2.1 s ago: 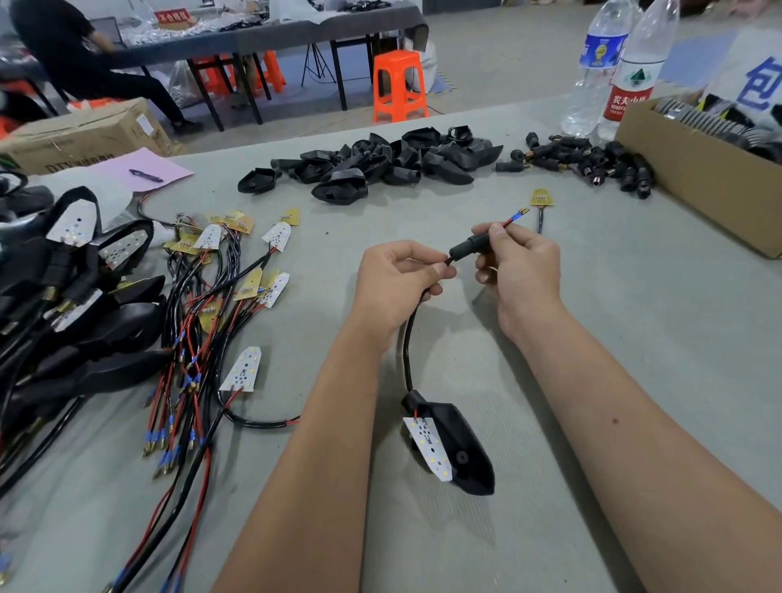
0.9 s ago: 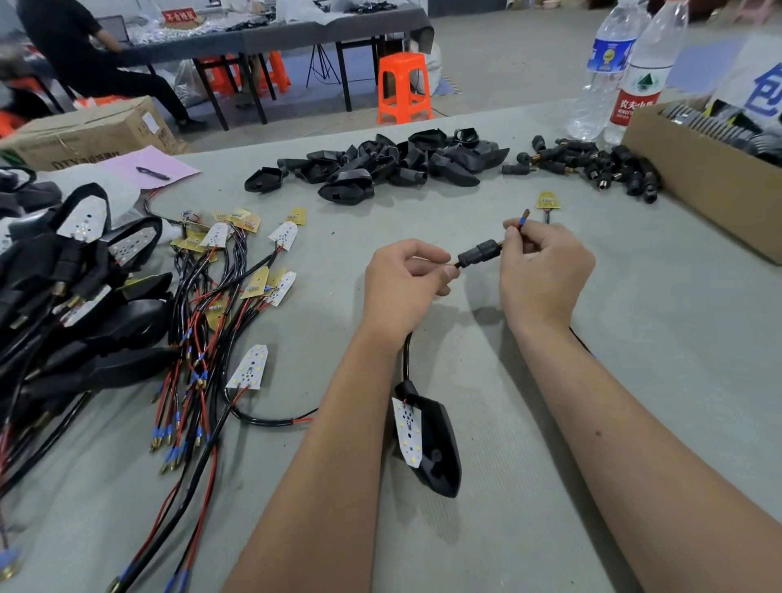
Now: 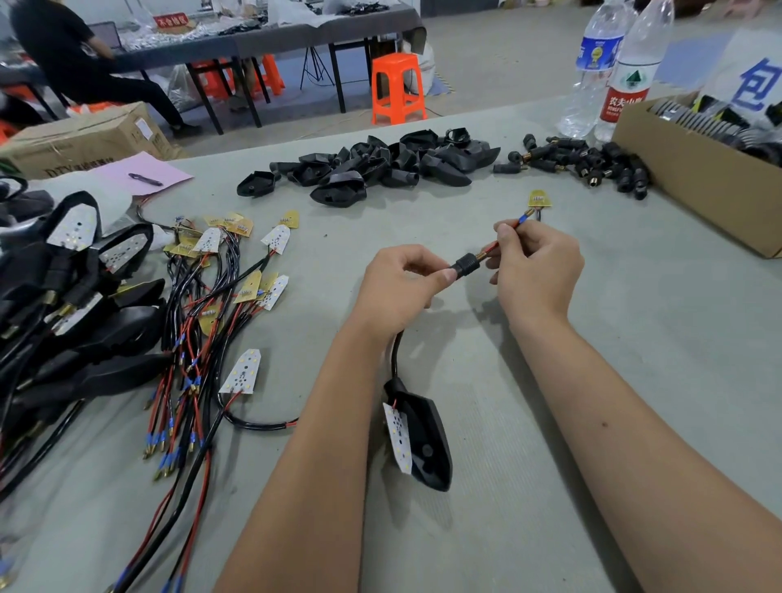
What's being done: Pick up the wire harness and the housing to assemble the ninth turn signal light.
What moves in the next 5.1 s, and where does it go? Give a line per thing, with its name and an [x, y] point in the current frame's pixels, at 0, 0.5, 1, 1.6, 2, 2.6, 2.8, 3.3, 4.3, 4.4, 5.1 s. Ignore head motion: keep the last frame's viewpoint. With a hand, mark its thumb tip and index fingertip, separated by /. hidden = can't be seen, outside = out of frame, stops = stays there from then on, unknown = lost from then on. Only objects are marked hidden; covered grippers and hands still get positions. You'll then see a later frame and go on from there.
black turn signal housing: [424, 438] [417, 410] [394, 343] [403, 302] [393, 286] [398, 288] [401, 288] [410, 283] [417, 301] [421, 301] [419, 275]
wire harness with LED board: [398, 339] [414, 306] [477, 242] [531, 226] [519, 227] [507, 229] [507, 229] [508, 229] [503, 227] [506, 227] [527, 233]
black threaded mounting stem: [463, 267] [453, 251] [444, 260] [471, 240] [457, 242] [446, 250] [445, 253] [446, 256] [445, 263] [448, 263] [462, 253]
left hand: [446, 275]/[445, 279] [441, 263]/[437, 267] [430, 273]/[424, 277] [414, 273]/[402, 276] [401, 271]/[405, 263] [403, 275]/[411, 265] [402, 276]/[413, 266] [406, 274]/[421, 264] [442, 283]/[433, 273] [443, 284]/[433, 274] [417, 268]/[403, 266]
right hand: [508, 227]/[494, 239] [472, 230]/[466, 236] [519, 222]/[511, 231] [499, 224]/[486, 231] [485, 234]/[480, 229] [470, 236]/[472, 229] [469, 240]/[472, 233] [468, 240]/[473, 235] [455, 245]/[467, 238] [456, 242]/[470, 238] [477, 231]/[486, 238]

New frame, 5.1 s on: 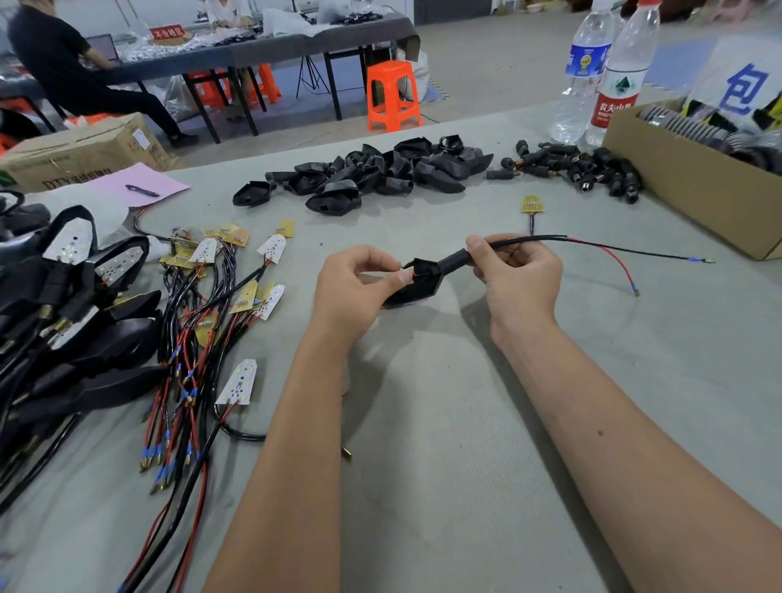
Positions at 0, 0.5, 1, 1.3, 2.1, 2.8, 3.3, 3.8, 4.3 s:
black turn signal housing: [413, 282] [415, 277] [420, 268] [407, 268] [409, 270] [387, 262] [369, 268] [340, 220] hidden
wire harness with LED board: [519, 240] [522, 241] [507, 222] [512, 226] [528, 241] [508, 238] [448, 274] [364, 328] hidden
black threaded mounting stem: [456, 260] [456, 259] [455, 251] [449, 253] [455, 255] [433, 250] [412, 270] [345, 259] hidden
left hand: [411, 275]/[397, 274] [409, 265]/[402, 267] [409, 247]/[400, 258] [387, 253]/[380, 267] [401, 269]/[391, 276] [378, 260]/[370, 262] [347, 249]/[348, 263] [322, 254]/[354, 273] outside
right hand: [470, 239]/[479, 245] [486, 239]/[490, 245] [481, 231]/[482, 236] [476, 233]/[480, 234] [497, 233]/[496, 238] [476, 232]/[463, 268] [416, 275]/[417, 261] [329, 258]/[347, 248] outside

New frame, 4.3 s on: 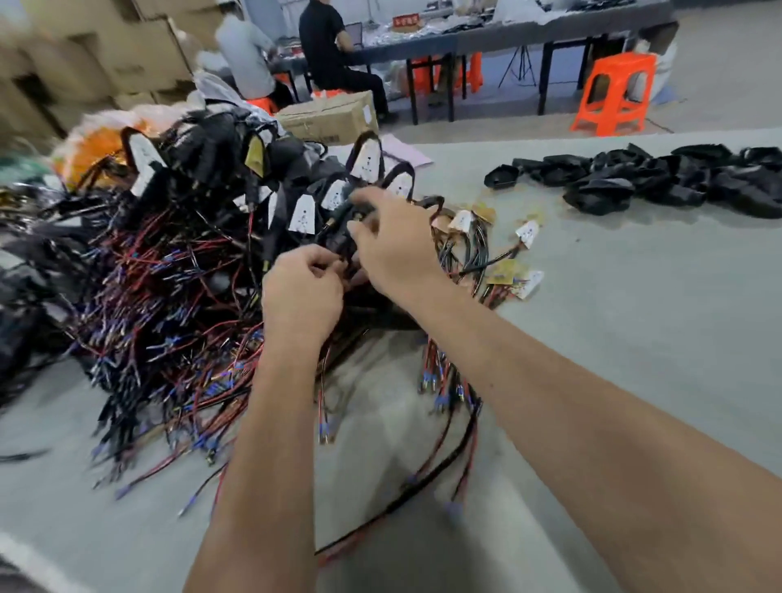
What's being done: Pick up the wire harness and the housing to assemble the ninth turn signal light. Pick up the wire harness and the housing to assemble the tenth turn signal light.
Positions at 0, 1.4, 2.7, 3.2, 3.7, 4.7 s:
wire harness with LED board: [428, 479] [559, 360] outside outside outside outside
black turn signal housing: [674, 196] [674, 196] hidden [762, 215] [708, 268] [694, 311]
left hand: [337, 267]/[348, 270] [563, 291]/[543, 325] [725, 224]/[742, 193] [762, 232]/[740, 220] [716, 281]/[692, 262] [664, 312]/[686, 304]
right hand: [357, 224]/[353, 203] [620, 279]/[644, 278] outside outside outside [740, 301]/[769, 299]

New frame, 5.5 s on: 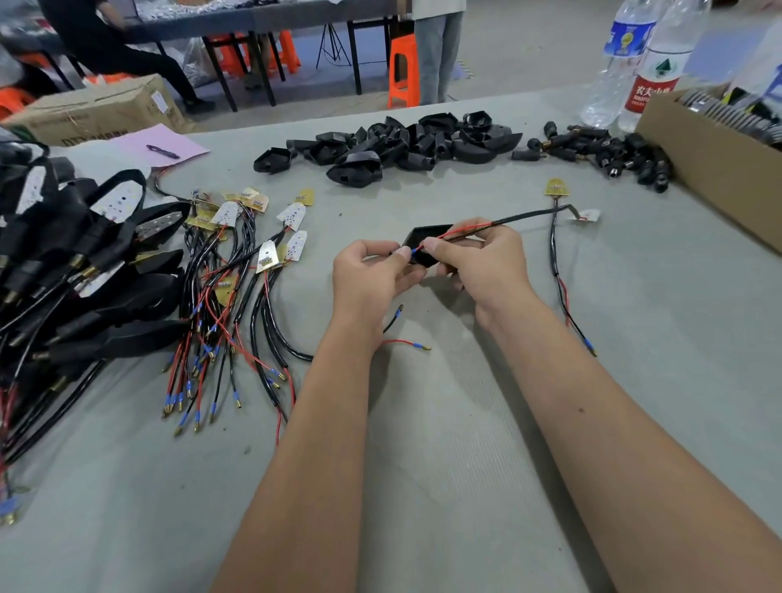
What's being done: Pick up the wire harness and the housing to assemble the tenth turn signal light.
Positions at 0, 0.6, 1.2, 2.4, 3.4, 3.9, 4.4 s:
wire harness with LED board: [507, 220] [487, 213] [468, 231] [363, 241] [341, 242] [333, 246] [340, 245]
left hand: [404, 255]/[398, 254] [411, 260]/[409, 252] [377, 235]/[382, 235] [375, 238]/[390, 238] [399, 241]/[398, 244] [388, 246]/[388, 241] [398, 248]/[399, 242]
right hand: [427, 246]/[447, 239] [443, 232]/[442, 266] [472, 220]/[456, 232] [433, 238]/[444, 252] [441, 241]/[449, 240] [446, 235]/[452, 241] [446, 239]/[452, 225]

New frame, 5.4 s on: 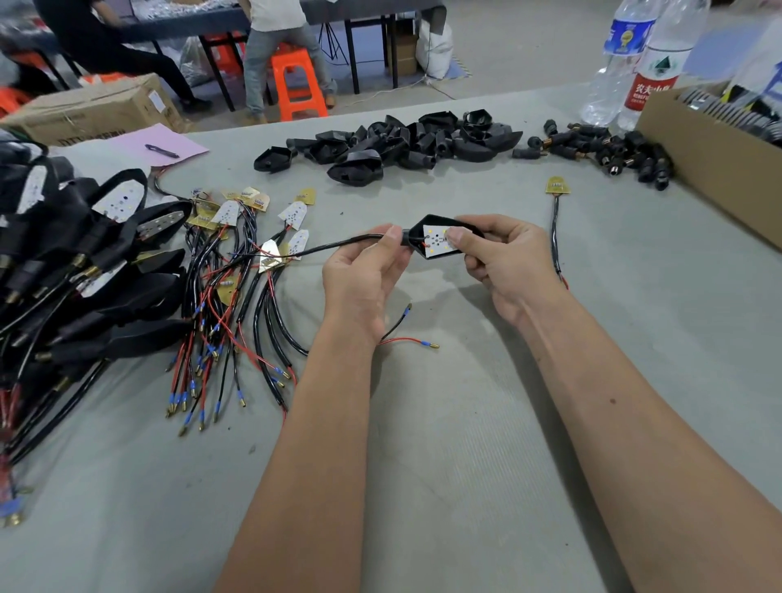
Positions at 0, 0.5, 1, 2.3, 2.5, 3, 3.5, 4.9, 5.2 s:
wire harness with LED board: [336, 245] [346, 249] [367, 301] [446, 306] [426, 327] [399, 347] [399, 349] [399, 348] [406, 332]
black turn signal housing: [442, 237] [453, 233] [478, 287] [497, 396] [515, 416] [513, 424] stops
black threaded mounting stem: hidden hidden hidden [638, 172] [532, 194] [472, 221] [463, 220] [451, 225] [461, 221]
left hand: [398, 236]/[397, 234] [413, 240]/[411, 237] [305, 234]/[332, 226] [507, 199]/[514, 205] [467, 211]/[472, 221] [431, 237]/[432, 243] [425, 237]/[428, 243] [429, 240]/[434, 245] [430, 247]/[435, 236]
right hand: [448, 237]/[453, 224] [461, 219]/[453, 226] [482, 271]/[489, 280] [613, 179]/[629, 179] [543, 177]/[530, 167] [491, 214]/[480, 199] [485, 219]/[468, 201] [468, 214]/[458, 208] [472, 212]/[468, 206]

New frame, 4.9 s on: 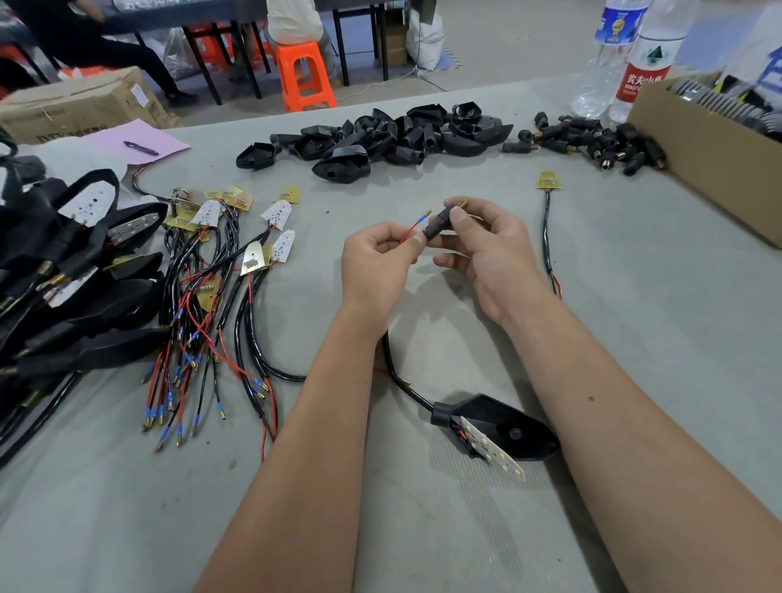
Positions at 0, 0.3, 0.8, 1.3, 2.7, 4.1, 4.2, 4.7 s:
wire harness with LED board: [387, 352] [394, 336] [422, 316] [430, 303] [443, 298] [431, 304] [430, 304] [426, 311]
black threaded mounting stem: [439, 224] [449, 219] [464, 212] [468, 212] [466, 221] [447, 228] [446, 229] [434, 230]
left hand: [416, 240]/[422, 245] [418, 247]/[423, 236] [435, 251]/[408, 242] [443, 245]/[414, 233] [378, 201]/[405, 220] [404, 227]/[414, 230] [401, 231]/[412, 233] [387, 231]/[394, 232]
right hand: [456, 212]/[446, 206] [460, 210]/[455, 204] [479, 199]/[476, 195] [478, 195]/[476, 200] [494, 206]/[471, 213] [477, 211]/[454, 216] [475, 211]/[452, 216] [458, 213]/[441, 220]

